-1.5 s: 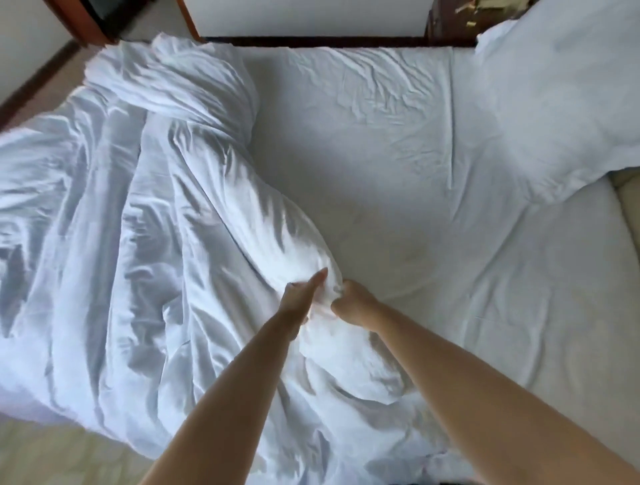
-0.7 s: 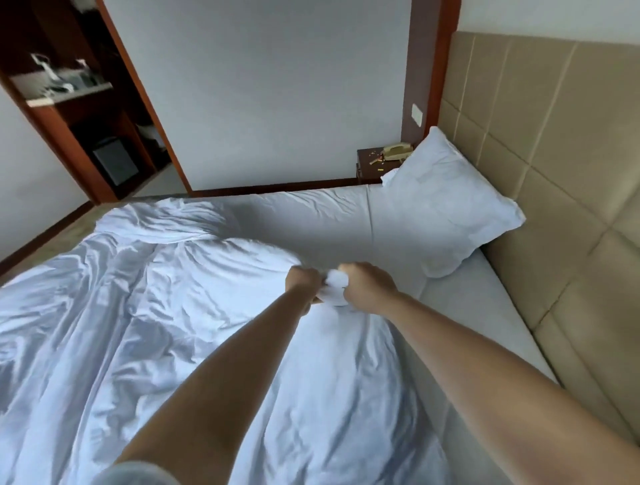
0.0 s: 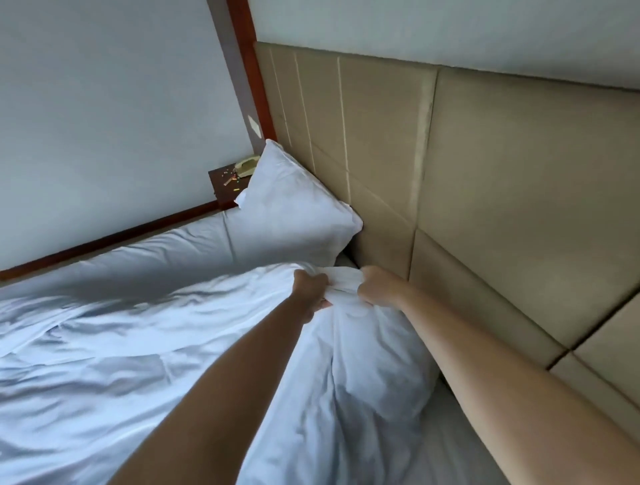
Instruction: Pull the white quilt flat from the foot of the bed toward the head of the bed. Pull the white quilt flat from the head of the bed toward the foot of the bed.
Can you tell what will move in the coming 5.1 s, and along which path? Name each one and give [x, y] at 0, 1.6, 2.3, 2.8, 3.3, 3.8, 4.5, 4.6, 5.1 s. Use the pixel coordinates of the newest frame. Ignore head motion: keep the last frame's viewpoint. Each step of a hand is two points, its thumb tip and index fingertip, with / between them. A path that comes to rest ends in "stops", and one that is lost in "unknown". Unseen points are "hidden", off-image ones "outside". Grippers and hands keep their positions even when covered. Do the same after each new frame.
white quilt: [160, 375] outside outside outside [190, 440] [228, 413] [70, 435] stops
left hand: [324, 284]/[321, 278] [288, 373]/[275, 352] [242, 412]/[242, 409] [342, 447]/[338, 417] [414, 398]/[411, 387] [381, 412]/[396, 397] outside outside unknown
right hand: [365, 296]/[363, 290] [300, 452]/[316, 397] outside/[331, 478] outside outside [462, 442]/[457, 409] outside outside outside

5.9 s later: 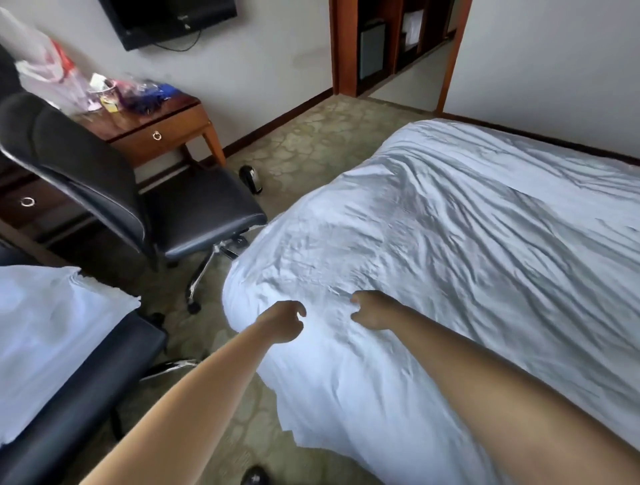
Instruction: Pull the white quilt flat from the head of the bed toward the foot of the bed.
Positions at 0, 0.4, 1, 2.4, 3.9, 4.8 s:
white quilt: [480, 270] [480, 270] [480, 270] [480, 270] [448, 129] [488, 44]
left hand: [295, 318]/[306, 313] [231, 252]/[246, 253] [232, 170]/[245, 176] [371, 98]/[371, 101] [422, 122]/[421, 129] [486, 65]/[485, 57]
right hand: [352, 312]/[351, 298] [269, 260]/[276, 250] [263, 182]/[271, 180] [386, 116]/[392, 119] [415, 129]/[412, 139] [465, 74]/[468, 73]

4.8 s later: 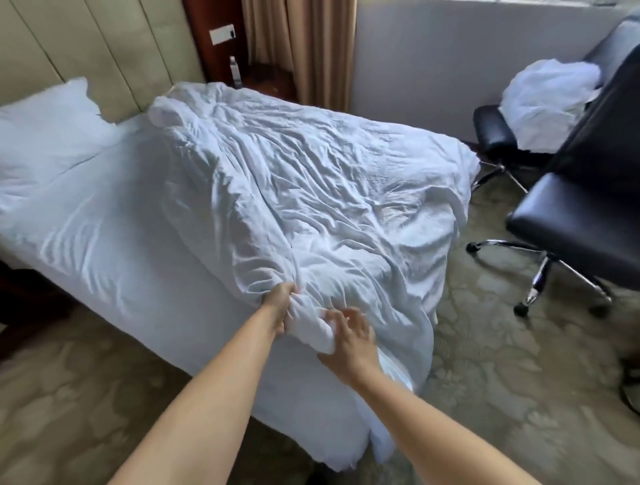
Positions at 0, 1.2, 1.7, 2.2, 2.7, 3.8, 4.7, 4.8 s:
white quilt: [320, 200] [158, 244] [52, 305] [67, 371] [88, 323] [318, 236] [318, 236] [209, 199]
left hand: [293, 293]/[296, 299] [156, 348]/[179, 322] [56, 396]/[95, 357] [18, 475]/[56, 444] [54, 449]/[79, 425] [15, 320]/[12, 323] [100, 245]/[127, 233] [108, 244]/[137, 235]
right hand: [322, 351]/[324, 315] [234, 437]/[242, 401] outside/[135, 476] outside outside [25, 366]/[66, 326] [110, 260]/[140, 250] [116, 263]/[148, 252]

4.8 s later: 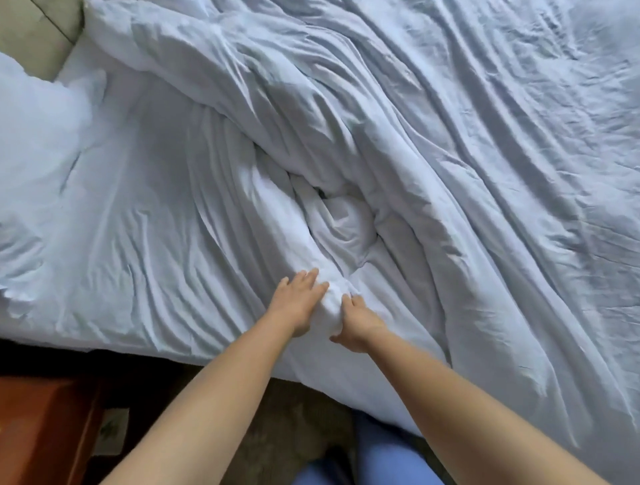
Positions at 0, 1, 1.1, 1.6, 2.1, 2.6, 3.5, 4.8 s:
white quilt: [420, 170] [326, 257] [313, 288] [272, 484] [408, 166] [408, 166] [236, 197] [21, 383]
left hand: [300, 313]/[324, 276] [188, 397]/[189, 374] [174, 422]/[175, 395] outside [70, 460]/[106, 422] [88, 303]/[119, 275] [109, 267]/[143, 241] outside
right hand: [331, 334]/[347, 291] [235, 426]/[240, 414] [227, 447]/[234, 431] outside outside/[167, 437] [108, 333]/[129, 300] [155, 292]/[174, 266] outside

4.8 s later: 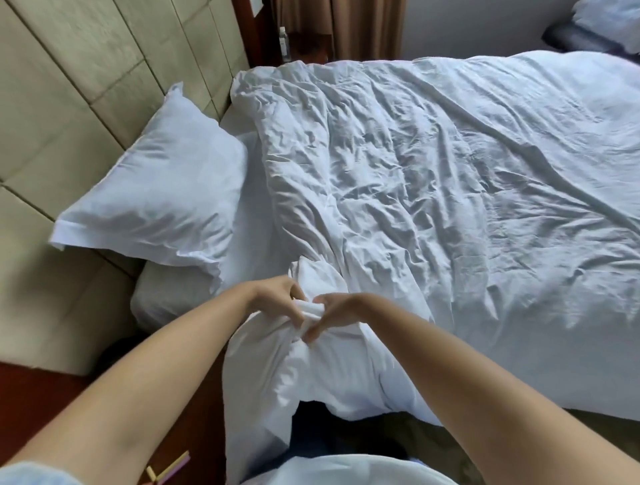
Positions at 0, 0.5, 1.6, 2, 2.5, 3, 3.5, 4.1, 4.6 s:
white quilt: [450, 210] [399, 191] [447, 262] [433, 248] [423, 249] [347, 243] [334, 198] [299, 156] [315, 133]
left hand: [302, 330]/[304, 324] [304, 283]/[287, 301] [271, 322]/[279, 337] [271, 307]/[286, 328] [231, 312]/[234, 301] [162, 392]/[204, 374] [188, 258]/[192, 255] [177, 249]/[194, 236] [141, 226]/[156, 226]
right hand: [303, 343]/[313, 322] [300, 347]/[304, 341] [291, 373]/[291, 355] [333, 345]/[321, 336] [287, 328]/[287, 307] [225, 281]/[225, 284] [213, 294]/[208, 298] [205, 197]/[209, 201] [198, 178]/[198, 182]

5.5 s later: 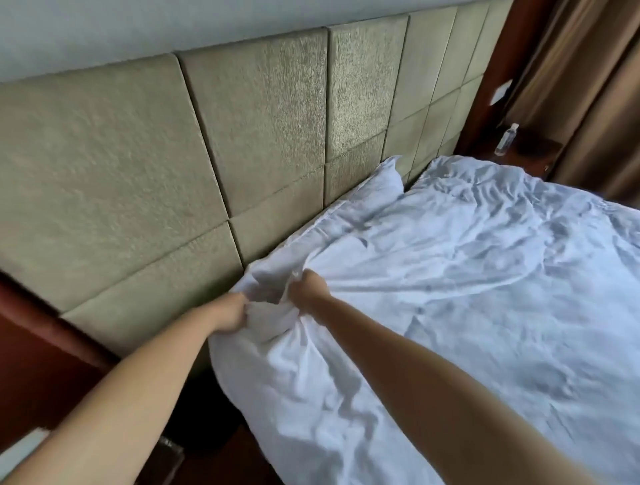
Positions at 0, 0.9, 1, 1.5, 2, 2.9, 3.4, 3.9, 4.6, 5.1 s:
white quilt: [490, 315] [444, 307] [492, 328] stops
left hand: [250, 315]/[249, 322] [262, 317]/[257, 315] [262, 336]/[262, 322] [290, 322]/[285, 291] [331, 299]/[338, 277] [440, 461]/[456, 433] outside outside outside outside
right hand: [295, 283]/[295, 285] [296, 307]/[300, 307] [298, 336]/[299, 324] [321, 309]/[308, 284] [375, 295]/[368, 270] outside/[537, 473] outside outside outside unknown

